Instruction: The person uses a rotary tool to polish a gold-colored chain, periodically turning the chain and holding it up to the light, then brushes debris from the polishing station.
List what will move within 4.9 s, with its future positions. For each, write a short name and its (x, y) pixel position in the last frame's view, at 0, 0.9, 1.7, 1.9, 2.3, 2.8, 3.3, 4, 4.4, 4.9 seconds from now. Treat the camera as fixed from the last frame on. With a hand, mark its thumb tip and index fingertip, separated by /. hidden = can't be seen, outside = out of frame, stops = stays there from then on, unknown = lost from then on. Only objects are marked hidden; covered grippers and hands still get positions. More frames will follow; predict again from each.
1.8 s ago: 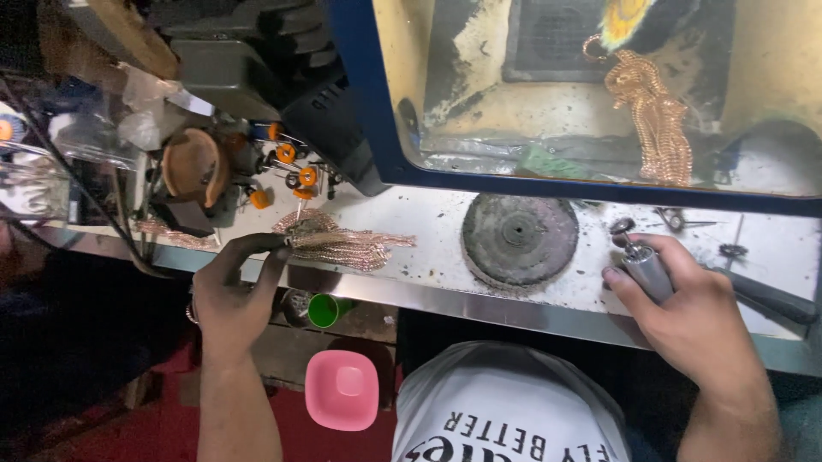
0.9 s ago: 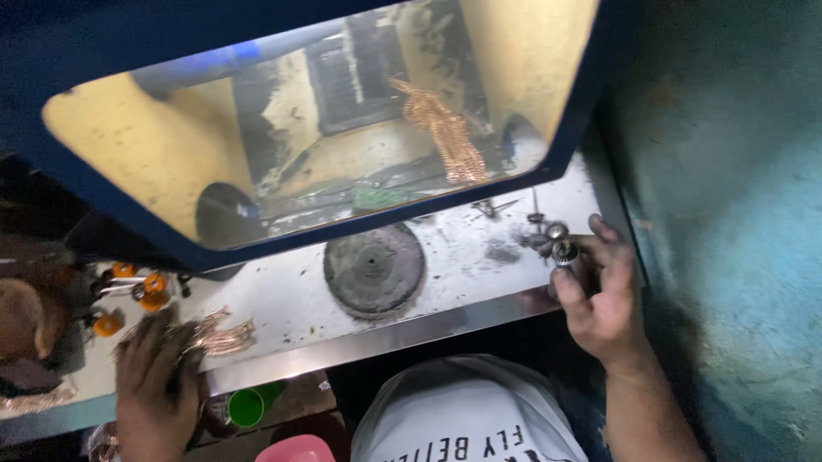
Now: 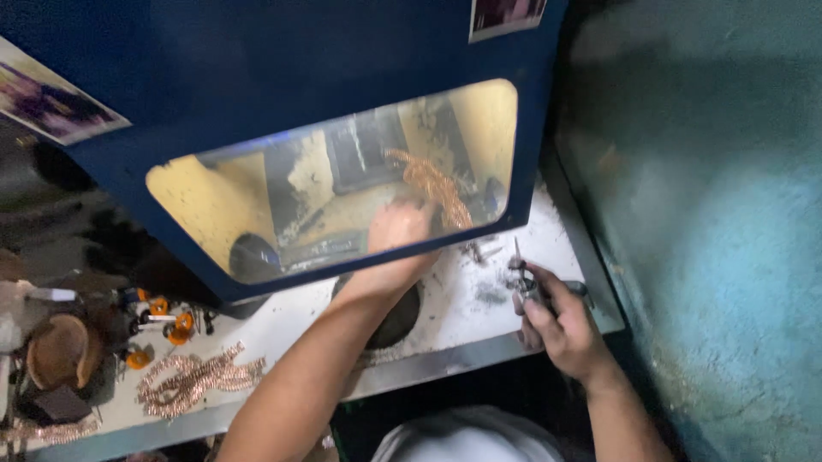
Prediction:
gray rotary tool handpiece: (536, 298) (484, 300) (487, 297) (490, 299) (536, 236) hidden hidden hidden (540, 253) (540, 253)
small bunch of gold chain strands: hidden (421, 273) (408, 272) (406, 271) (413, 271) (385, 286) (383, 317) (409, 303) (362, 302) (311, 325)
bunch of small rotary brush bits: (475, 252) (475, 252) (475, 252) (475, 252) (475, 252) (475, 252) (490, 252) (496, 244) hidden hidden
left hand: (440, 237)/(433, 209) (425, 280)/(429, 280) (366, 244)/(379, 242) (368, 257)/(383, 252) (383, 266)/(382, 258) (374, 292)/(367, 290) (369, 320)/(371, 305) (379, 312)/(390, 301) (347, 301)/(344, 296) (303, 320)/(302, 312)
right hand: (531, 300)/(517, 270) (452, 315)/(462, 245) (470, 297)/(469, 263) (484, 293)/(482, 261) (516, 234)/(528, 206) (485, 258)/(498, 221) (490, 276)/(487, 245) (489, 252)/(488, 243) (518, 169)/(523, 150) (423, 221)/(412, 186)

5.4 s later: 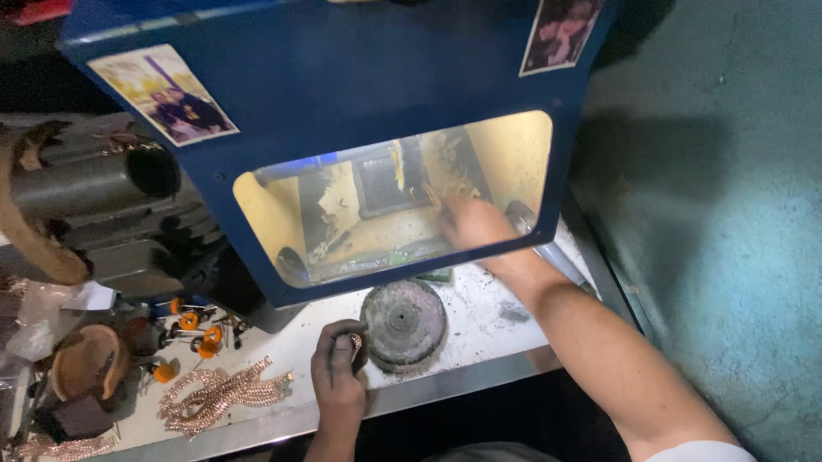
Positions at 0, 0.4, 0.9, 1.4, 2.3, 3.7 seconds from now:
bunch of shiny gold chains: (452, 195) (480, 241) (506, 327) (453, 330) (364, 350) (308, 421)
round gray buffing wheel: (402, 322) (402, 322) (402, 322) (402, 322) (402, 322) (401, 281)
small bunch of gold chain strands: (356, 346) (411, 344) hidden hidden hidden hidden
left hand: (344, 338)/(364, 330) (388, 319)/(410, 318) (436, 308)/(473, 287) (433, 290)/(449, 293) (339, 318)/(353, 320) (278, 376)/(294, 381)
right hand: (441, 217)/(442, 212) (485, 203)/(481, 213) (526, 290)/(518, 295) (433, 327)/(424, 320) (382, 349)/(377, 343) (429, 296)/(421, 267)

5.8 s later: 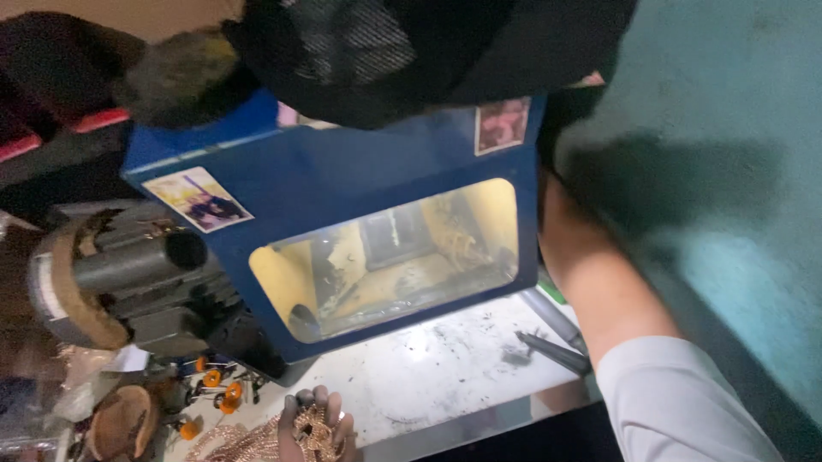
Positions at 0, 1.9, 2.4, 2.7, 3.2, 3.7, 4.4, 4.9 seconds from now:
bunch of shiny gold chains: (316, 434) (315, 453) (312, 455) outside outside outside outside outside
yellow-handled paintbrush: hidden (459, 316) (616, 395) (578, 400) outside (383, 402) (445, 381) (488, 427)
left hand: (290, 395)/(307, 397) (295, 405)/(307, 410) (294, 410)/(308, 415) (276, 421)/(287, 427) (252, 444)/(262, 448) (251, 438)/(264, 442) (268, 428)/(284, 431) (267, 426)/(286, 426)
right hand: (570, 88)/(583, 86) (499, 318)/(443, 309) (582, 392)/(582, 360) (529, 400)/(522, 380) outside (372, 413)/(355, 404) (439, 380)/(418, 374) (481, 411)/(462, 402)

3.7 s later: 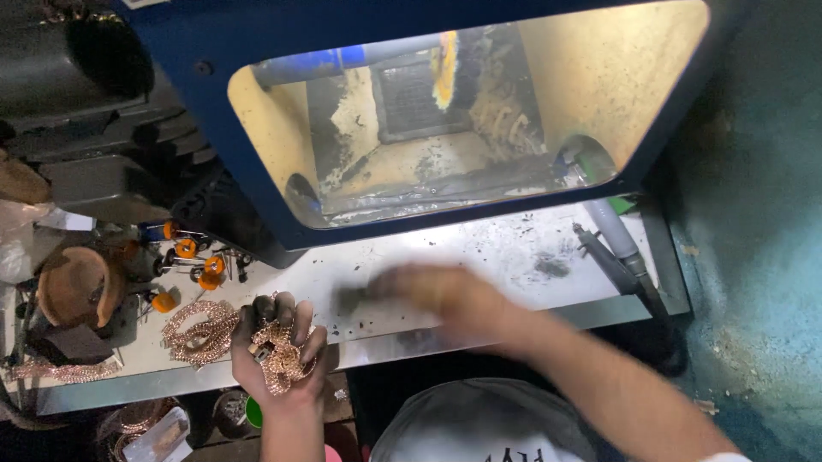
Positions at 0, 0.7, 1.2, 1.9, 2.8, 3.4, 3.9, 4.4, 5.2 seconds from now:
bunch of shiny gold chains: (281, 354) (298, 345) (301, 345) (297, 347) (303, 343) (304, 341) (304, 339) (303, 339) (303, 348)
yellow-handled paintbrush: (417, 294) (502, 282) (553, 341) (462, 192) (702, 254) (418, 172) (470, 132) (514, 155) (786, 139)
left hand: (249, 309)/(266, 316) (269, 301)/(289, 306) (269, 299)/(292, 302) (273, 298)/(290, 304) (279, 297)/(296, 302) (278, 294)/(296, 299) (281, 291)/(296, 297) (274, 293)/(293, 294) (276, 299)/(295, 299)
right hand: (403, 304)/(383, 291) (497, 281)/(465, 268) (549, 324)/(517, 307) (443, 203)/(439, 160) (666, 245)/(676, 231) (443, 174)/(408, 151) (484, 137)/(467, 113) (518, 126)/(494, 123) (739, 120)/(803, 111)

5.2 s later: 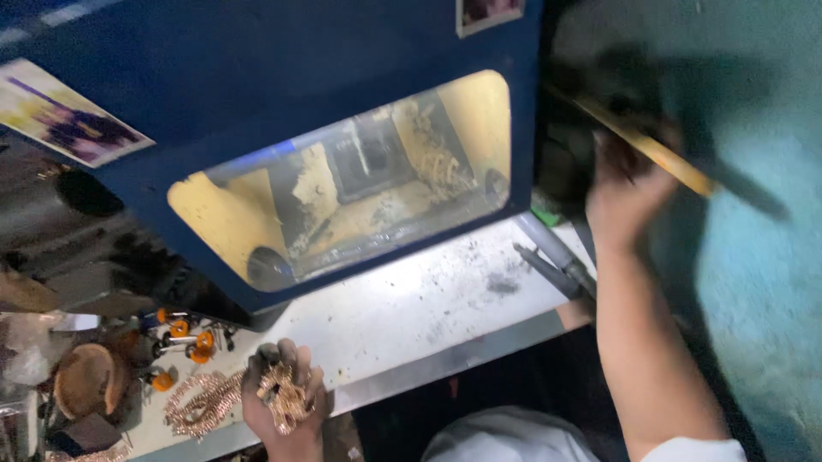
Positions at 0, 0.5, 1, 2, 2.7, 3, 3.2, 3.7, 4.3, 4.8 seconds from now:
bunch of shiny gold chains: (284, 397) (284, 385) (286, 390) (290, 396) (317, 372) (392, 302) (415, 290) (456, 270) (455, 260) (466, 260)
round gray buffing wheel: hidden hidden (564, 166) (410, 306) (410, 306) (410, 306) (410, 306) (410, 306) (405, 300) (396, 300)
green polishing compound bar: (548, 217) (548, 217) (548, 217) (543, 198) (451, 240) (451, 236) (451, 236) (451, 236) (451, 236) hidden
left hand: (256, 356)/(271, 353) (258, 350)/(275, 351) (258, 350)/(276, 356) (259, 358)/(277, 359) (289, 330)/(312, 335) (388, 265)/(402, 284) (427, 267)/(431, 279) (447, 246)/(453, 244) (401, 337)/(404, 292) (425, 243)/(419, 226)
right hand: (599, 133)/(638, 118) (510, 116)/(506, 119) (581, 176)/(597, 153) (541, 189)/(555, 172) (474, 256)/(460, 238) (487, 284)/(479, 283) (477, 287)/(472, 276) (474, 273)/(468, 260) (466, 279)/(462, 270) (478, 263)/(471, 259)

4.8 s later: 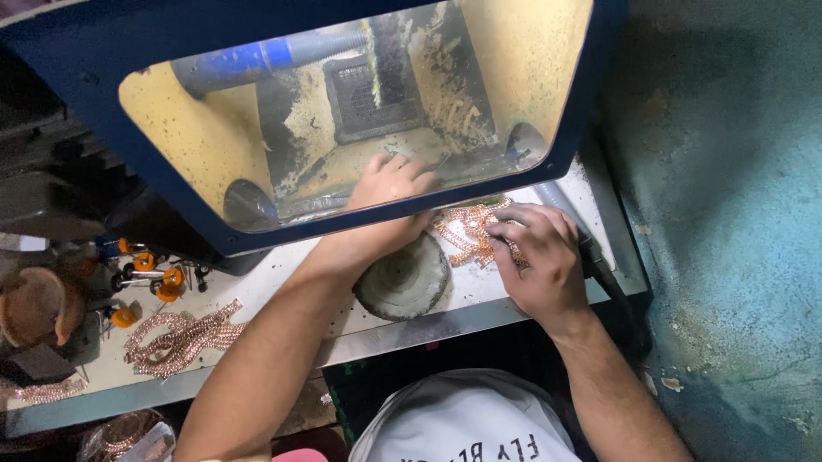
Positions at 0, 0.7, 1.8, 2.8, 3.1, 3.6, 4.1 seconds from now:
gray rotary tool handpiece: (557, 201) (557, 201) (557, 201) (557, 201) (563, 213) (578, 262) (610, 307)
single gold chain bracelet: hidden hidden (412, 270) (382, 282) (412, 278) (398, 274) (396, 274)
left hand: (432, 206)/(428, 187) (455, 208)/(445, 210) (367, 284)/(362, 269) (312, 306)/(319, 299) (405, 318)/(401, 295) (396, 315)/(396, 290) (398, 314)/(399, 291)
right hand: (493, 237)/(486, 232) (521, 230)/(518, 230) (461, 265)/(460, 254) (462, 278)/(451, 281) (550, 221)/(562, 198) (590, 280)/(596, 249) (604, 322)/(631, 302)

